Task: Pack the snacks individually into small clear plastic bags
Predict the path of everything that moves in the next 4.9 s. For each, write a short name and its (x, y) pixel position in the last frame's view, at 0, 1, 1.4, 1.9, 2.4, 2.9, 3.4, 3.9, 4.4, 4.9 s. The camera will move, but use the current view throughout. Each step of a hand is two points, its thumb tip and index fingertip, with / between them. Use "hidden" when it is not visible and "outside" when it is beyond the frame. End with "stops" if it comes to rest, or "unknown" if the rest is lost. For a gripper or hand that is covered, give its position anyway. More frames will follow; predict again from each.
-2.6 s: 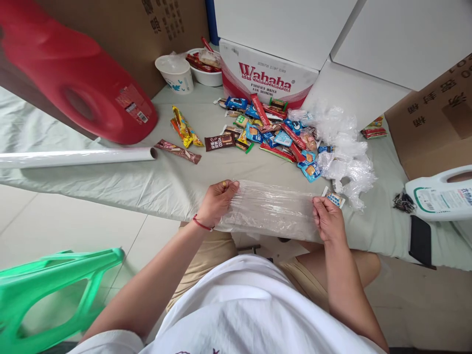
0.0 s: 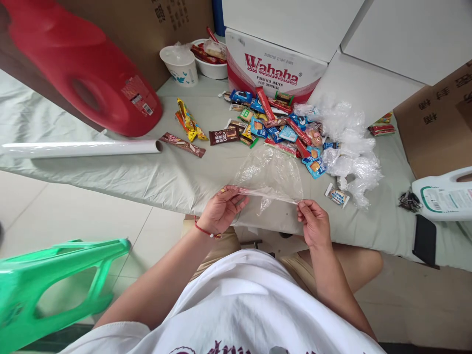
clear plastic wrap sheet: (269, 184) (276, 180) (271, 188) (255, 196) (259, 196) (259, 186) (265, 185) (255, 185) stops
pair of long red snack bars: (281, 147) (281, 147) (281, 147) (281, 147) (281, 147) (281, 147) (281, 147) (281, 147) (280, 142) (261, 172)
left hand: (241, 188)/(236, 190) (254, 200)/(259, 203) (229, 216)/(240, 219) (185, 226)/(202, 224) (244, 168)/(241, 168) (231, 147)/(223, 139) (243, 177)/(247, 163) (244, 177)/(248, 163) (244, 176)/(247, 163) (240, 173)/(247, 163)
right hand: (300, 203)/(299, 205) (301, 196)/(301, 202) (301, 196)/(302, 200) (299, 210)/(298, 202) (285, 172)/(282, 176) (300, 176)/(297, 178) (306, 172)/(302, 167) (312, 157)/(315, 154) (288, 153)/(290, 151) (266, 188)/(269, 181)

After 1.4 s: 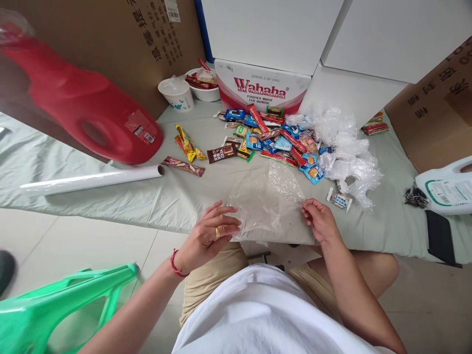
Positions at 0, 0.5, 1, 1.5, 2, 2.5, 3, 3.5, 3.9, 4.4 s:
clear plastic wrap sheet: (268, 202) (254, 210) (259, 209) (258, 200) (264, 198) (254, 199) stops
pair of long red snack bars: (279, 157) (279, 157) (279, 157) (279, 157) (279, 157) (279, 157) (275, 153) (259, 185) (252, 194) (252, 194)
left hand: (232, 232)/(242, 235) (190, 247)/(206, 244) (244, 181)/(241, 181) (229, 163)/(221, 157) (243, 190)/(246, 176) (245, 190)/(247, 176) (245, 190)/(247, 176) (240, 187)/(246, 176) stops
right hand: (302, 204)/(303, 208) (302, 218)/(300, 210) (284, 181)/(282, 185) (300, 184)/(298, 185) (305, 179)/(300, 174) (309, 163)/(312, 160) (286, 162)/(287, 160) (267, 199)/(269, 192) (291, 144)/(295, 142) (287, 155)/(289, 152)

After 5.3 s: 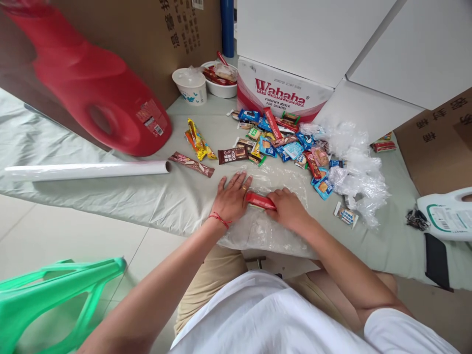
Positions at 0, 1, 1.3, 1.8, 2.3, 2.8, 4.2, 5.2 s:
clear plastic wrap sheet: (265, 211) (265, 211) (265, 211) (267, 210) (260, 197) (270, 194) (268, 203) (279, 214)
pair of long red snack bars: (262, 204) (262, 204) (262, 204) (262, 204) (262, 204) (262, 204) (275, 205) (281, 216)
long red snack bar: (260, 200) (269, 201) (269, 201) (269, 201) (269, 201) (269, 201) (273, 201) (278, 210)
long red snack bar: (273, 124) (265, 190) (267, 195) (277, 196) (277, 196) (277, 196) (287, 200) (290, 208)
left hand: (247, 193)/(252, 178) (246, 191)/(251, 179) (242, 188)/(246, 177) (250, 197)/(253, 190) (215, 179)/(221, 175) (265, 203)/(267, 192) (246, 194)/(243, 196) (264, 203)/(268, 202)
right hand: (266, 212)/(269, 204) (270, 201)/(268, 193) (269, 224)/(267, 206) (279, 238)/(271, 239) (278, 189)/(277, 191) (277, 190)/(276, 192) (259, 222)/(250, 207) (289, 220)/(287, 222)

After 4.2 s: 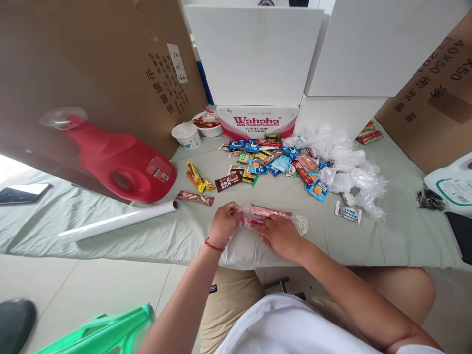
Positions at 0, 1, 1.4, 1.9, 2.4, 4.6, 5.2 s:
clear plastic wrap sheet: (264, 218) (276, 226) (263, 220) (262, 221) (276, 226) (371, 134) (371, 134)
pair of long red snack bars: (267, 218) (276, 228) (262, 223) (258, 224) (275, 228) hidden hidden
long red snack bar: (268, 215) (276, 223) (263, 218) (261, 219) (276, 225) hidden hidden
long red snack bar: (270, 211) (277, 218) (263, 214) (254, 215) (273, 222) hidden hidden
left hand: (243, 215)/(241, 217) (263, 219)/(268, 217) (267, 241)/(269, 223) (246, 216)/(245, 207) (268, 226)/(270, 225) (242, 237)/(243, 233) (242, 235)/(247, 233)
right hand: (262, 239)/(251, 226) (289, 230)/(288, 232) (275, 222)/(278, 222) (270, 220)/(272, 217) (289, 223)/(282, 220) (403, 140)/(401, 139) (321, 146)/(318, 137)

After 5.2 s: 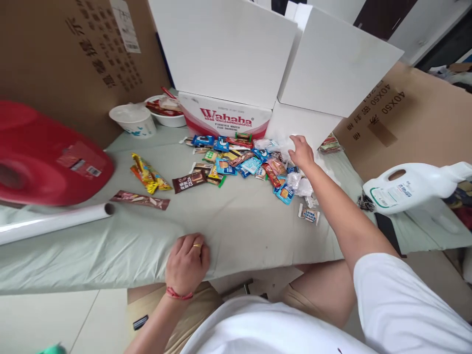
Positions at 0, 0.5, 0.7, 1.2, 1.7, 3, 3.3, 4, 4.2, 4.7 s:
clear plastic wrap sheet: (289, 146) (260, 209) (246, 234) (251, 235) (247, 247) (252, 226) (253, 225) (231, 240) (255, 234) (247, 230)
left hand: (202, 243)/(208, 240) (217, 244)/(217, 244) (244, 240)/(245, 248) (230, 243)/(226, 247) (236, 241)/(231, 241) (196, 237)/(190, 240) (193, 241)/(187, 245) unknown
right hand: (290, 152)/(288, 142) (266, 213)/(275, 220) (240, 254)/(241, 259) (277, 232)/(280, 233) (267, 239)/(268, 234) (291, 227)/(293, 228) (300, 214)/(300, 213) (257, 218)/(252, 221) (276, 243)/(268, 246) (289, 264)/(282, 264)

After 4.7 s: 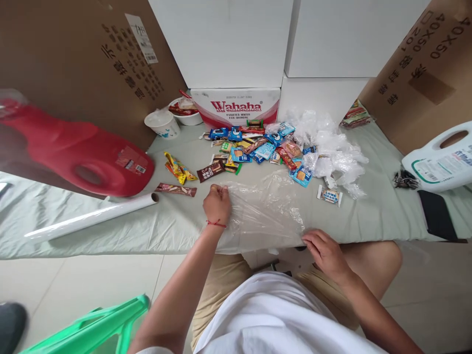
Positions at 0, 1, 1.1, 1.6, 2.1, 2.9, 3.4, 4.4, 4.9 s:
white paper cup with blue print: (163, 124) (163, 124) (163, 124) (163, 124) (161, 118) (288, 111) (322, 124) (325, 96) (357, 155)
left hand: (226, 187)/(224, 191) (249, 214)/(252, 200) (248, 214)/(251, 202) (232, 196)/(234, 190) (181, 127)/(176, 127) (272, 105)/(269, 113) (316, 114)/(310, 99) (324, 108)/(317, 79) (354, 129)/(351, 153)
right hand: (307, 242)/(299, 242) (264, 167)/(266, 169) (265, 166)/(266, 169) (241, 202)/(239, 193) (242, 206)/(235, 202) (241, 206)/(239, 204) (241, 207)/(240, 204) (241, 206)/(239, 203) (242, 204)/(238, 199)

